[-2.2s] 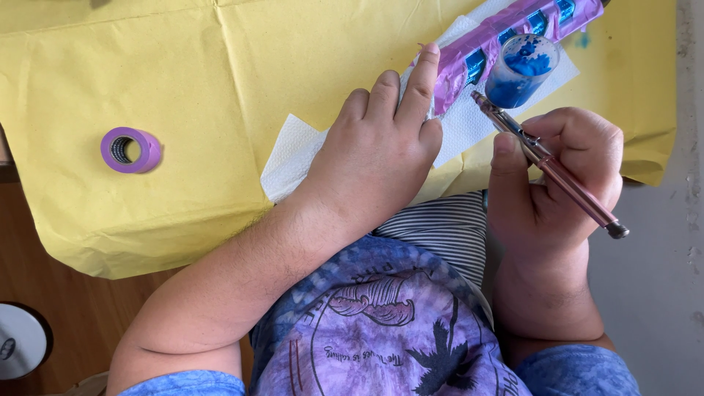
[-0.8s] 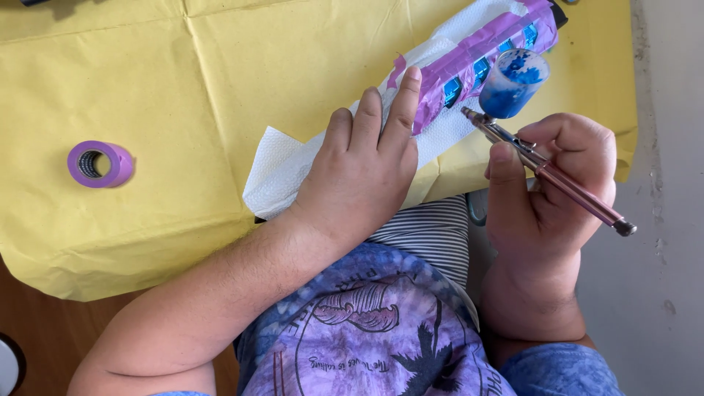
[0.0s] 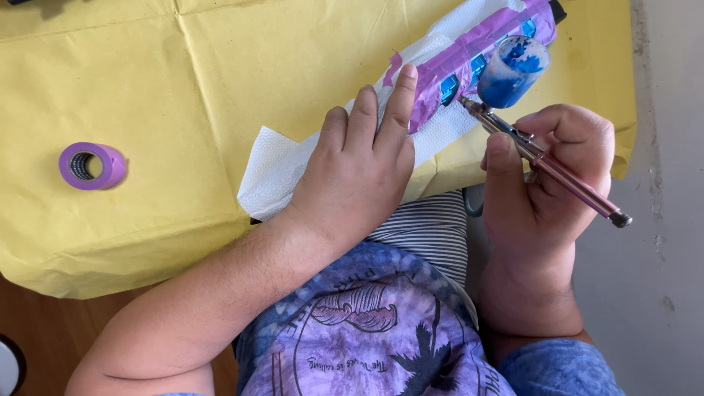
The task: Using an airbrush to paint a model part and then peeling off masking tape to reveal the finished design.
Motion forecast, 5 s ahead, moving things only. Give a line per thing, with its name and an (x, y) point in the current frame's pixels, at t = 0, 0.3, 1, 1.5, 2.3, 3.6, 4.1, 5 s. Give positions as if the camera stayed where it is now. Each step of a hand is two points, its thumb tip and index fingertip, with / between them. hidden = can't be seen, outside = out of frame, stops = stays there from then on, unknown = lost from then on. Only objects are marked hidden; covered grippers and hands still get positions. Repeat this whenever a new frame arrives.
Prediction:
airbrush with blue paint cup: (530, 150) (521, 151) (591, 143) (594, 164) (533, 128) (542, 121) (569, 142) (535, 121)
long black model part with purple masking tape: (432, 88) (432, 89) (449, 93) (424, 99) (395, 65) (401, 73) (379, 74) (392, 80)
white paper towel mask: (275, 174) (274, 174) (290, 172) (382, 135) (355, 91) (362, 107) (337, 139) (353, 110)
left hand: (395, 131)/(386, 139) (393, 132)/(385, 140) (418, 135)/(402, 154) (389, 151)/(370, 89) (355, 102)/(351, 45) (354, 116)/(355, 50) (352, 125)/(342, 55) (354, 117)/(348, 61)
right hand: (502, 134)/(528, 130) (495, 137)/(520, 133) (581, 136)/(614, 135) (580, 150)/(604, 137) (517, 115)/(531, 97) (527, 105)/(542, 87) (547, 121)/(563, 102) (523, 103)/(533, 86)

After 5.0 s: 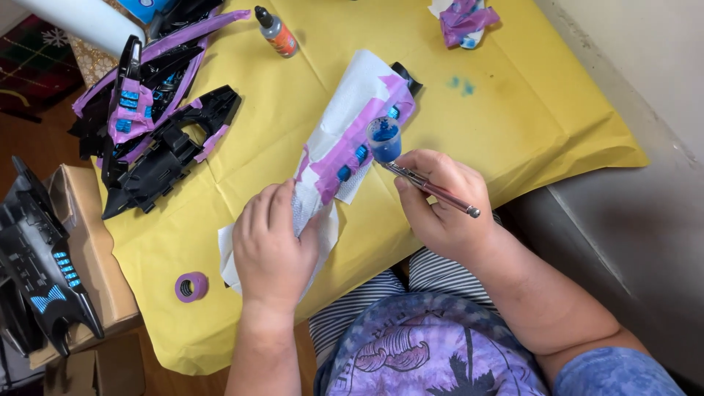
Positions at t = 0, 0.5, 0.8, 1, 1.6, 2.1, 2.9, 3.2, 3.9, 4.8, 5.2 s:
airbrush with blue paint cup: (419, 181) (411, 186) (412, 186) (420, 183) (431, 165) (445, 145) (441, 149) (441, 149) (440, 151) (438, 140) (443, 142)
right hand: (405, 172)/(401, 161) (400, 181)/(400, 173) (400, 181)/(402, 175) (404, 179)/(408, 167) (421, 162)/(423, 154) (435, 137)/(434, 127) (433, 143)/(439, 136) (433, 144)/(439, 137) (431, 144)/(437, 138) (429, 133)/(435, 126) (429, 136)/(432, 122)

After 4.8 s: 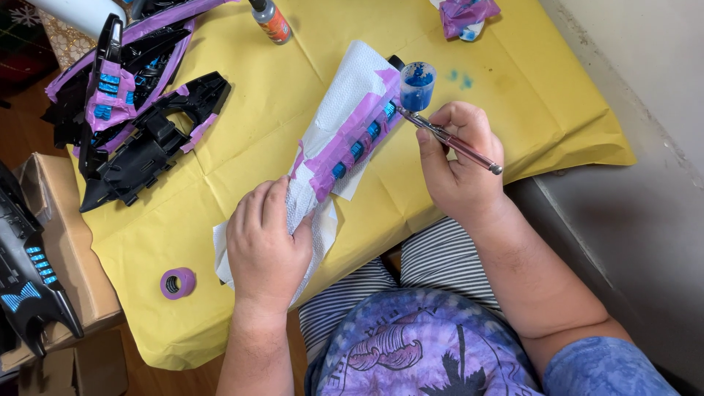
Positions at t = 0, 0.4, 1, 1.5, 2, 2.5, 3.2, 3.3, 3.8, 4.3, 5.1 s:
airbrush with blue paint cup: (439, 133) (444, 135) (475, 158) (494, 165) (530, 170) (494, 161) (417, 146) (415, 146) (416, 145) (416, 145) (415, 154)
long black model part with purple masking tape: (324, 178) (325, 178) (315, 183) (308, 183) (297, 178) (303, 178) stops
white paper towel mask: (304, 208) (304, 208) (289, 222) (283, 223) (267, 240) (269, 238) stops
left hand: (305, 212)/(285, 180) (306, 211)/(285, 180) (304, 220)/(284, 181) (299, 226)/(292, 183) (286, 224)/(289, 184) stops
right hand: (430, 125)/(437, 119) (430, 128)/(434, 113) (458, 148)/(460, 132) (477, 150)/(477, 134) (510, 163)/(519, 139) (466, 163)/(475, 137) (404, 150)/(404, 135) (403, 152)/(405, 135) (400, 150)/(409, 135) (400, 149)/(409, 137) (399, 157)/(408, 145)

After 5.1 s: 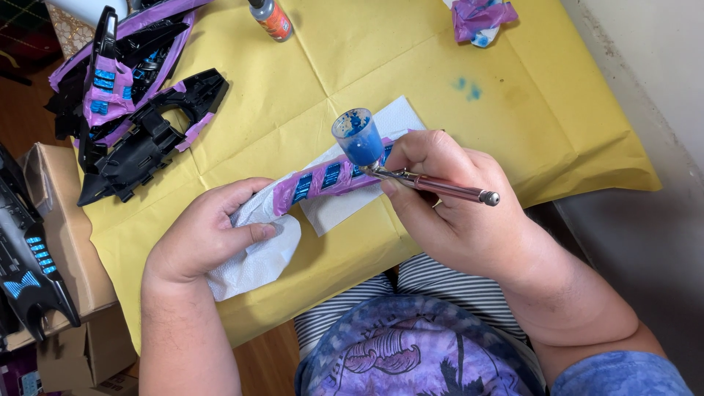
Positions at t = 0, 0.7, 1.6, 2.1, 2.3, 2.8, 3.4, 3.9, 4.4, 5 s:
airbrush with blue paint cup: (407, 178) (489, 179) (524, 155) (511, 144) (510, 145) (510, 145) (514, 142) (461, 201) (387, 201) (515, 140)
long black model part with purple masking tape: (295, 190) (300, 196) (277, 198) (271, 192) (272, 191) (279, 188) (281, 185) (287, 190) (292, 192) (295, 182)
white paper towel mask: (262, 250) (272, 256) (256, 255) (246, 259) (245, 261) (252, 256) (254, 253) (266, 243) (269, 244) (266, 211)
left hand: (278, 229)/(287, 194) (277, 237)/(267, 190) (260, 237)/(241, 194) (251, 242)/(237, 191) (251, 241)/(239, 191) (254, 235)/(242, 189) (256, 233)/(247, 188) (269, 229)/(261, 189) (273, 228)/(261, 187) (270, 214)/(250, 183)
right hand: (391, 180)/(400, 168) (464, 178)/(482, 150) (507, 148)/(525, 132) (492, 140)/(508, 120) (492, 142)/(508, 122) (492, 139)/(507, 121) (494, 137)/(507, 120) (437, 202)/(440, 177) (371, 204)/(369, 181) (497, 132)/(508, 117)

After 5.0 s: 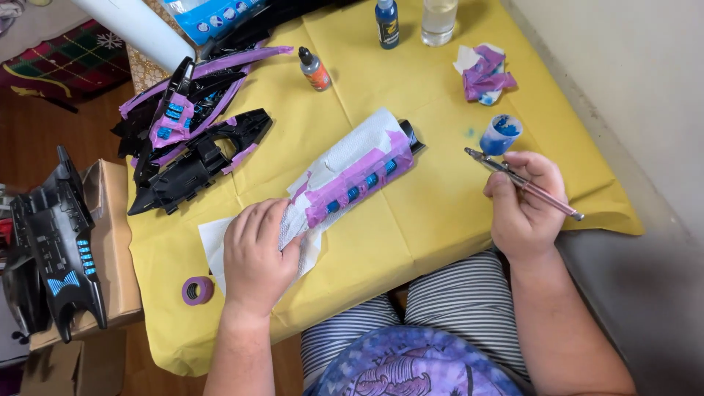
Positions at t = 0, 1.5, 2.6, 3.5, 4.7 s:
airbrush with blue paint cup: (514, 177) (519, 178) outside outside hidden
long black model part with purple masking tape: (322, 204) (312, 193) stops
white paper towel mask: (293, 229) (272, 223) stops
left hand: (298, 230)/(286, 200) (276, 280)/(262, 255) (285, 279)/(272, 254) (282, 274)/(269, 251) (311, 281)/(267, 223)
right hand: (499, 170)/(508, 158) (508, 180)/(503, 169) outside outside (394, 182)/(390, 106)

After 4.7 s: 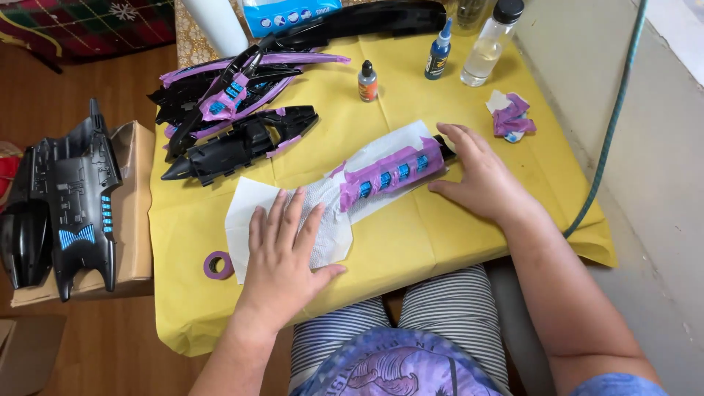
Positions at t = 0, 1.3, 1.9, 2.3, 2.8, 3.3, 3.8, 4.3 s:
long black model part with purple masking tape: (354, 189) (383, 192) (375, 202) (388, 218) (399, 274) (347, 228) (348, 232) (332, 187)
white paper towel mask: (308, 211) (321, 190) (326, 171) (375, 149) (427, 203) (441, 212) (440, 187) (441, 294)
left hand: (344, 269)/(320, 207) (319, 223)/(320, 199) (297, 180)/(285, 182) (365, 269)/(365, 247) (333, 214)/(361, 205) (326, 186)/(348, 198) (350, 186)/(351, 198) (351, 176)/(343, 188)
right hand: (431, 191)/(441, 126) (474, 177)/(490, 156) (479, 191)/(486, 154) (504, 218)/(520, 199) (453, 313)/(518, 343) (445, 267)/(520, 317) (423, 257)/(440, 189) (425, 300)/(428, 285)

